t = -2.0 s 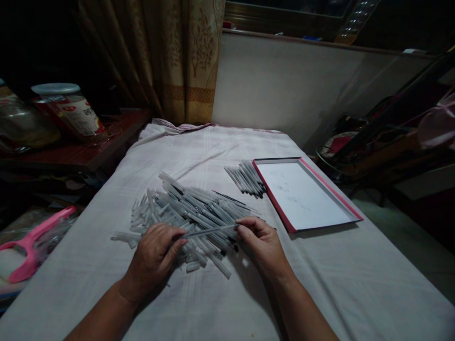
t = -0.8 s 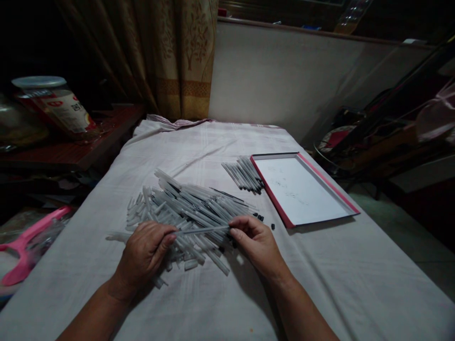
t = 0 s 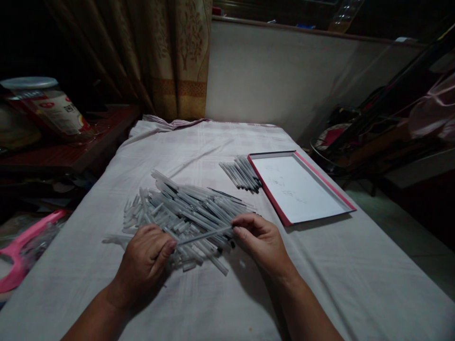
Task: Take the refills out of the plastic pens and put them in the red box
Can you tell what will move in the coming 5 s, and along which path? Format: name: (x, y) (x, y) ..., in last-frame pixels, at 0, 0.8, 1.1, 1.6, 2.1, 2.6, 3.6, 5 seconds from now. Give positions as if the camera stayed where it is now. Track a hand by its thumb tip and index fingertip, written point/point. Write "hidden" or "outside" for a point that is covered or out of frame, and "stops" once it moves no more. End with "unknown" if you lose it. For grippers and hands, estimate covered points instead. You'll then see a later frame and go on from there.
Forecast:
translucent plastic pen: (203, 236) (201, 230) (200, 229) (182, 218) (188, 219) (206, 238) hidden hidden
left hand: (172, 241)/(171, 252) (171, 237)/(172, 237) (170, 238)/(172, 235) (152, 226)/(152, 221) (160, 230)/(159, 224) (180, 247)/(183, 243) (164, 222)/(168, 209) (171, 235)/(174, 223)
right hand: (234, 229)/(232, 226) (260, 211)/(256, 215) (250, 214)/(246, 225) (251, 217)/(247, 226) (240, 220)/(240, 226) (232, 224)/(234, 246) (237, 218)/(232, 216) (225, 231)/(224, 236)

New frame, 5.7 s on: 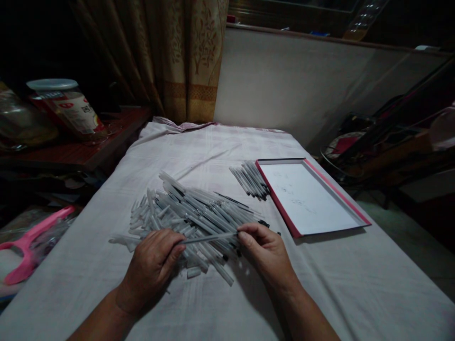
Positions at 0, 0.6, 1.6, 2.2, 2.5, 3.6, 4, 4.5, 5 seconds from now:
translucent plastic pen: (210, 238) (207, 240) (208, 239) (210, 240) (204, 234) (209, 243) (187, 217) (192, 222) (216, 243)
left hand: (182, 246)/(184, 242) (180, 245)/(181, 245) (181, 244)/(182, 245) (182, 246)/(183, 247) (175, 242)/(175, 252) (183, 246)/(186, 242) (159, 229)/(160, 223) (168, 233)/(167, 225) (185, 249)/(187, 243)
right hand: (238, 234)/(237, 234) (238, 240)/(235, 240) (233, 239)/(234, 234) (236, 237)/(234, 236) (253, 227)/(253, 225) (237, 238)/(241, 257) (270, 214)/(266, 229) (260, 221)/(257, 227) (243, 233)/(244, 256)

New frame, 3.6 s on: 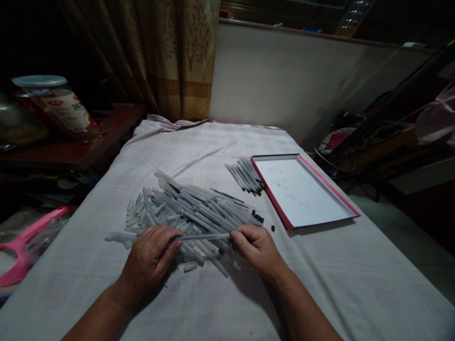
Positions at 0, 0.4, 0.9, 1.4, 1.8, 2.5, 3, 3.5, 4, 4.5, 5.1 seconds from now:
translucent plastic pen: (205, 237) (183, 213) (188, 217) (211, 237) (209, 243) hidden hidden hidden hidden hidden hidden
left hand: (179, 241)/(182, 238) (155, 225)/(156, 220) (163, 229)/(163, 221) (180, 244)/(182, 238) (182, 252)/(182, 254) (165, 220)/(176, 203) (161, 221)/(166, 207) (155, 218)/(159, 205) (155, 218)/(161, 206) (152, 220)/(159, 208) (181, 249)/(184, 241)
right hand: (231, 231)/(236, 250) (263, 208)/(260, 223) (255, 215)/(252, 221) (237, 226)/(239, 248) (232, 234)/(237, 250) (245, 215)/(241, 215) (260, 190)/(258, 185) (245, 181)/(253, 180) (248, 181)/(252, 182) (247, 183)/(247, 187) (228, 240)/(229, 234)

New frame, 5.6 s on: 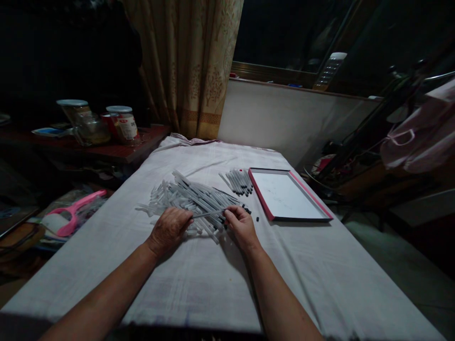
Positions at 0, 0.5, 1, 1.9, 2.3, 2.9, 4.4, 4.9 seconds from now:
translucent plastic pen: (208, 213) (209, 212) (208, 210) (207, 213) (207, 214) (204, 208) (191, 195) (208, 210)
left hand: (191, 220)/(192, 218) (193, 214)/(193, 211) (194, 213)/(193, 209) (193, 215)/(192, 216) (194, 216)/(193, 214) (188, 210)/(187, 210) (175, 199)/(174, 199) (191, 211)/(190, 210)
right hand: (223, 210)/(225, 212) (225, 211)/(226, 212) (224, 210)/(226, 210) (225, 213)/(225, 213) (226, 214)/(225, 213) (251, 205)/(251, 208) (248, 203)/(248, 208) (229, 209)/(228, 219)

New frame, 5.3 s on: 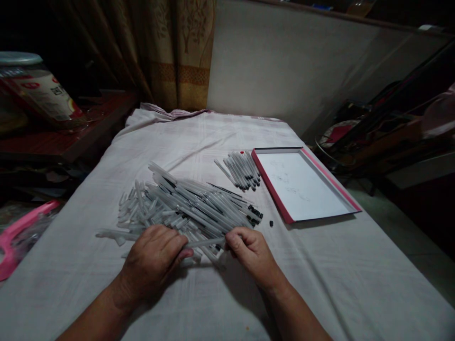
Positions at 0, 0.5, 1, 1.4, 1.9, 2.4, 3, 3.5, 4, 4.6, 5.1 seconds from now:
translucent plastic pen: (207, 242) (200, 253) hidden hidden hidden hidden hidden hidden hidden hidden hidden
translucent plastic pen: hidden hidden hidden hidden (223, 172) (212, 170) (200, 230) stops
left hand: (190, 251)/(185, 247) (179, 257)/(172, 270) (166, 224)/(167, 223) (180, 230)/(184, 220) (166, 229)/(173, 222) (163, 228)/(169, 217) (176, 241)/(179, 233) (177, 240)/(180, 234) (180, 241)/(182, 235) (181, 242)/(182, 239) (181, 242)/(182, 235)
right hand: (224, 232)/(226, 254) (223, 247)/(221, 261) (258, 211)/(253, 210) (251, 213)/(247, 211) (236, 184)/(235, 185) (227, 190)/(226, 191) (220, 225)/(222, 232) (224, 225)/(221, 229) (225, 229)/(222, 225) (227, 228)/(223, 232) (256, 205)/(251, 208)

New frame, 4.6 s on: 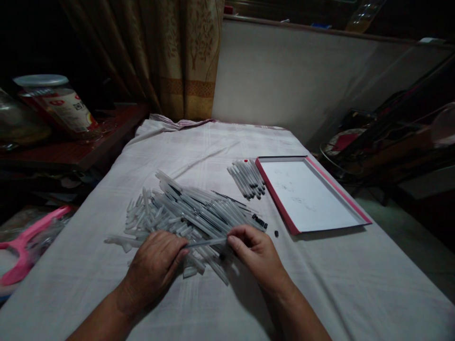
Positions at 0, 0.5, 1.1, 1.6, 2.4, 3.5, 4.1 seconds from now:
translucent plastic pen: (207, 242) (206, 239) (207, 242) (172, 213) (208, 251) hidden hidden
left hand: (186, 251)/(187, 248) (186, 251)/(187, 244) (186, 251)/(188, 244) (151, 225)/(153, 219) (192, 261)/(185, 259) (167, 229)/(173, 213) (166, 232)/(173, 217)
right hand: (231, 238)/(227, 242) (260, 215)/(255, 217) (229, 238)/(230, 254) (253, 218)/(251, 228) (222, 240)/(229, 263) (248, 202)/(244, 201) (252, 196)/(251, 198)

